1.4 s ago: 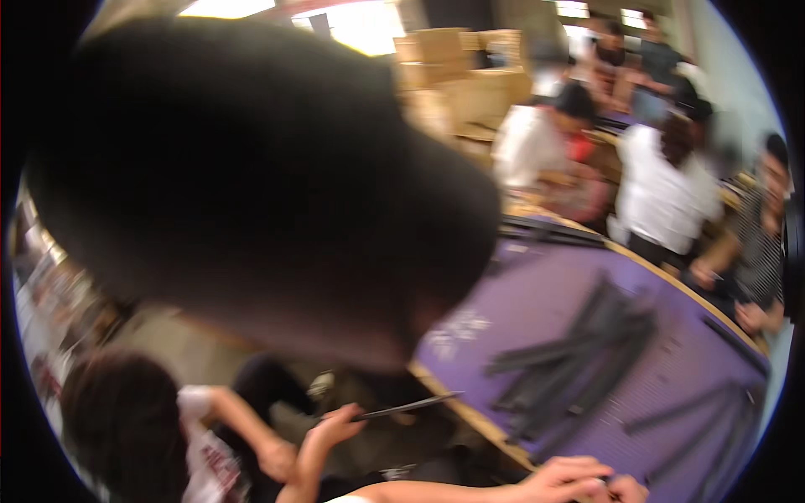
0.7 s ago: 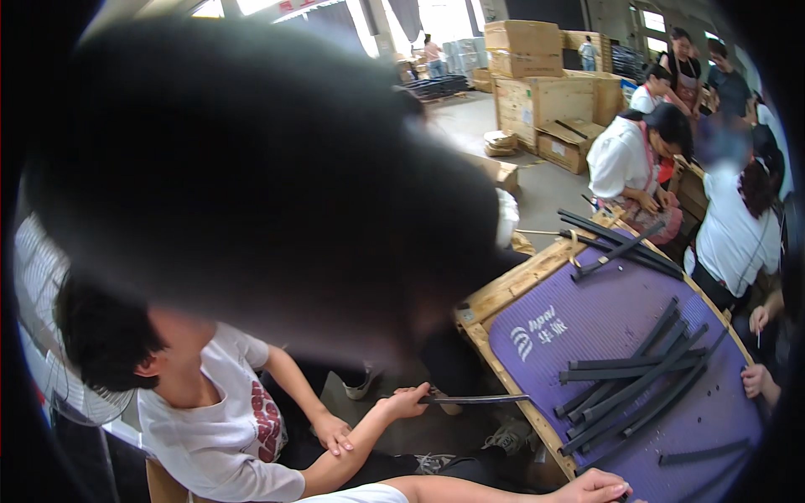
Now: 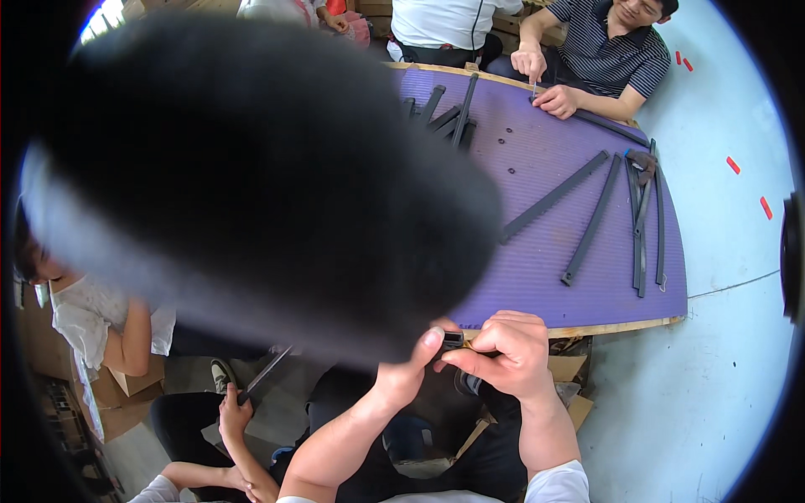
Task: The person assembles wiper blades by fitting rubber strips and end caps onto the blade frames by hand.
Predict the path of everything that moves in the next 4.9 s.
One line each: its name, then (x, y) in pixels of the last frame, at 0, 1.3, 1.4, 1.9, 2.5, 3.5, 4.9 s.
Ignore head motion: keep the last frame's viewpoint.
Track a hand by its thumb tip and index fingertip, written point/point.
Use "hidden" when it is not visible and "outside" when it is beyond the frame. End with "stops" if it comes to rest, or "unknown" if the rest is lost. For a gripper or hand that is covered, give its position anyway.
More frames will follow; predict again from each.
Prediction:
black plastic wiper blade frame: (450, 341) (456, 320) (456, 320) (455, 319) (455, 324) (450, 341) hidden
left hand: (432, 329)/(456, 336) (439, 305)/(455, 301) (439, 304)/(456, 301) (439, 302)/(453, 299) (444, 305)/(464, 311) (433, 337)/(452, 313) (474, 322)/(479, 292)
right hand: (446, 358)/(485, 355) (461, 338)/(498, 344) (460, 339)/(497, 345) (459, 340)/(500, 346) (462, 339)/(500, 343) (449, 364)/(477, 334) (476, 332)/(487, 329)

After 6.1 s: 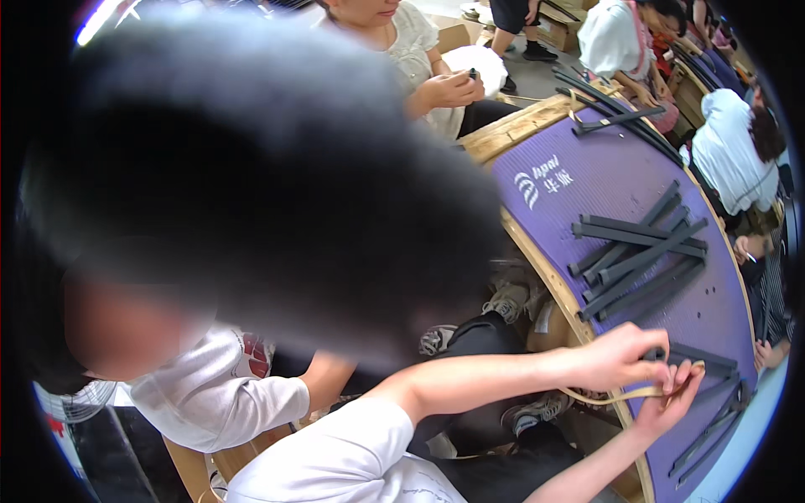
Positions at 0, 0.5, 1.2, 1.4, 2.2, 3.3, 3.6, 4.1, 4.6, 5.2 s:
black plastic wiper blade frame: (654, 356) (681, 359) (766, 365) (748, 419) hidden (631, 308) (657, 363) (660, 363) (641, 377) (653, 389)
flexible tan and black rubber strip: (625, 396) (627, 383) (625, 385) (609, 377) (606, 383) (654, 369) (650, 388) (648, 391) (641, 384) (686, 341)
right hand: (700, 373)/(693, 369) (690, 379)/(700, 368) (700, 381)/(706, 365) (696, 360)/(701, 343) (685, 362)/(686, 364) (707, 359)/(707, 334) (709, 390)/(713, 384) (710, 394)/(713, 390) (704, 387)/(707, 380) (691, 347)/(691, 342)

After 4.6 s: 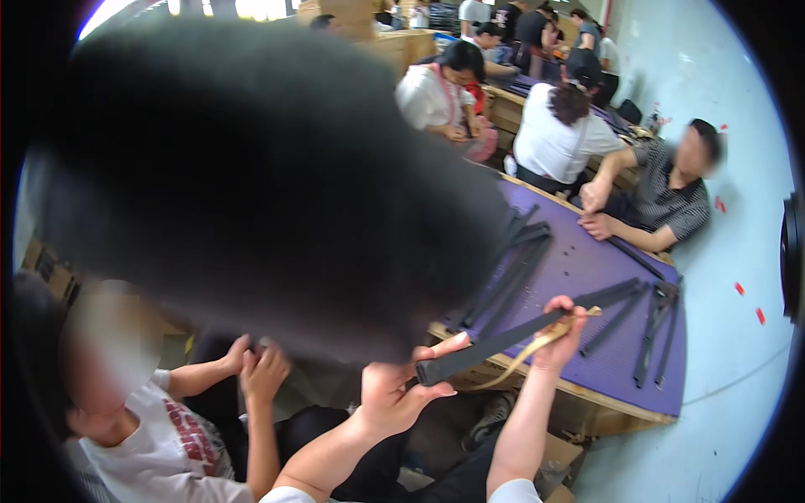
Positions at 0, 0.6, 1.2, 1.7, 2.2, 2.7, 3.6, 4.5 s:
black plastic wiper blade frame: (493, 345) (510, 347) (520, 351) (558, 353) (517, 331) (487, 339) (497, 402) (479, 388)
flexible tan and black rubber strip: (526, 352) (547, 305) (544, 298) (536, 319) (527, 338) (546, 349) (530, 340) hidden
left hand: (452, 391)/(440, 339) (506, 398)/(479, 358) (533, 400)/(511, 360) (565, 372)/(536, 343) (518, 376)/(508, 343) (412, 351)/(416, 341) (458, 465)/(459, 447) (492, 326)/(489, 313)
right hand: (585, 321)/(581, 316) (555, 305)/(550, 303) (541, 308)/(537, 304) (530, 306)/(523, 311) (555, 309)/(549, 305) (572, 310)/(567, 302) (533, 327)/(526, 331) (485, 382)/(480, 377)

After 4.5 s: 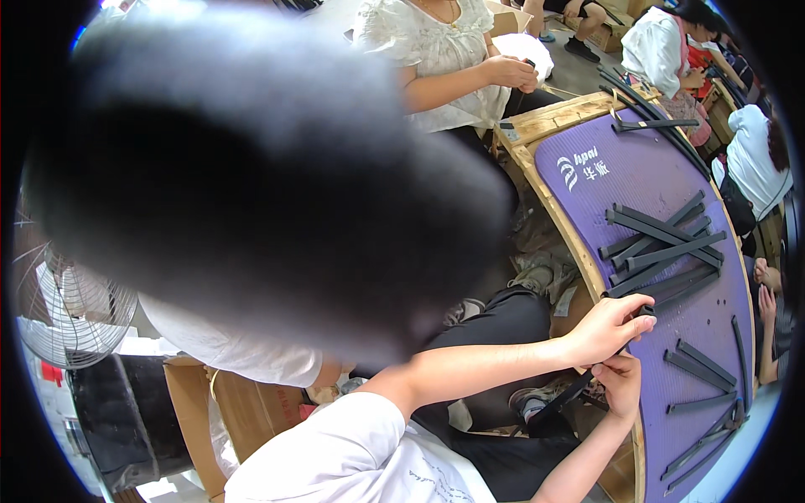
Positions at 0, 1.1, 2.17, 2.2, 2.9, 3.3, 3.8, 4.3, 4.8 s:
black plastic wiper blade frame: (589, 373) hidden (614, 313) (608, 309) (650, 328) (651, 327) (654, 316) hidden hidden
flexible tan and black rubber strip: hidden (645, 385) (562, 367) (552, 370) (665, 316) (673, 319) (665, 386) (675, 379) (672, 384)
left hand: (650, 323)/(651, 305) (678, 321)/(673, 324) (641, 229)/(666, 226) (637, 220)/(660, 216) (636, 352)/(646, 329) (634, 336)/(629, 335) (649, 333)/(652, 324) (691, 301)/(695, 296) (691, 319)/(691, 317)
right hand: (594, 370)/(593, 361) (640, 386)/(634, 390) (571, 378)/(566, 373) (557, 381)/(552, 377) (664, 328)/(652, 319) (674, 331)/(665, 320) (700, 376)/(700, 364) stops

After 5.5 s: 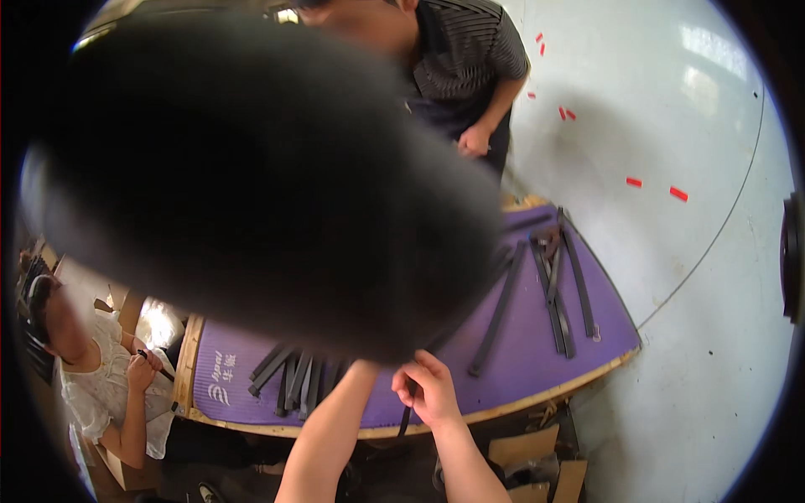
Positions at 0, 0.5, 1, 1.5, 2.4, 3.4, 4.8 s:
flexible tan and black rubber strip: (407, 405) (327, 437) (327, 440) (317, 445) hidden hidden hidden
left hand: (397, 319)/(397, 321) (391, 337)/(390, 338) (378, 358)/(371, 333) (386, 373)/(383, 362) (406, 387)/(395, 364) (393, 382)/(386, 370) (403, 360)/(404, 349)
right hand: (409, 359)/(398, 359) (338, 443)/(326, 448) (343, 446)/(329, 447) (331, 454)/(319, 453) (340, 498)/outside outside (326, 499)/outside

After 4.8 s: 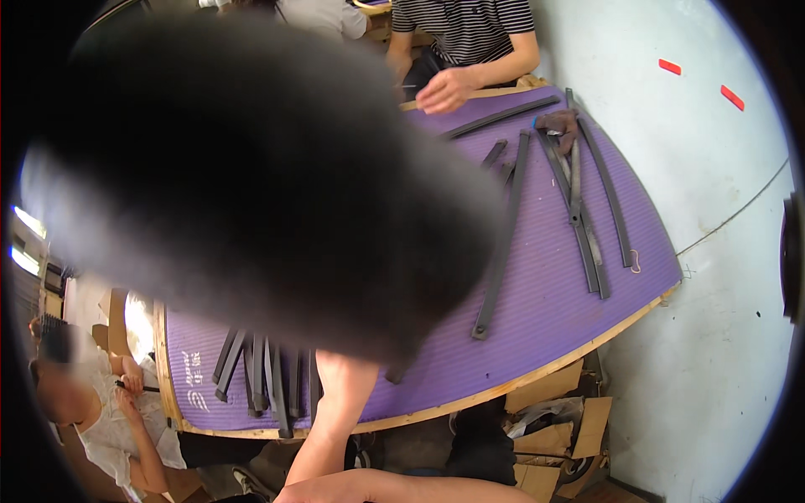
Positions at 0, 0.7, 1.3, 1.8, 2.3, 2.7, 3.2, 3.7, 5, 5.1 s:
flexible tan and black rubber strip: hidden hidden outside (298, 493) (292, 443) (336, 412) (342, 426) (349, 428) stops
left hand: (375, 334)/(372, 320) (338, 339)/(343, 320) (312, 382)/(309, 363) (328, 382)/(318, 358) (301, 367)/(293, 345) (320, 389)/(321, 364) (330, 410)/(332, 391) (332, 395)/(338, 378) (343, 371)/(351, 373) (345, 370)/(353, 376)
right hand: outside outside outside (305, 498)/outside (294, 431)/(284, 440) (323, 373)/(314, 374) (333, 391)/(330, 399) (331, 379)/(326, 358) (330, 368)/(318, 362) (343, 365)/(327, 359)

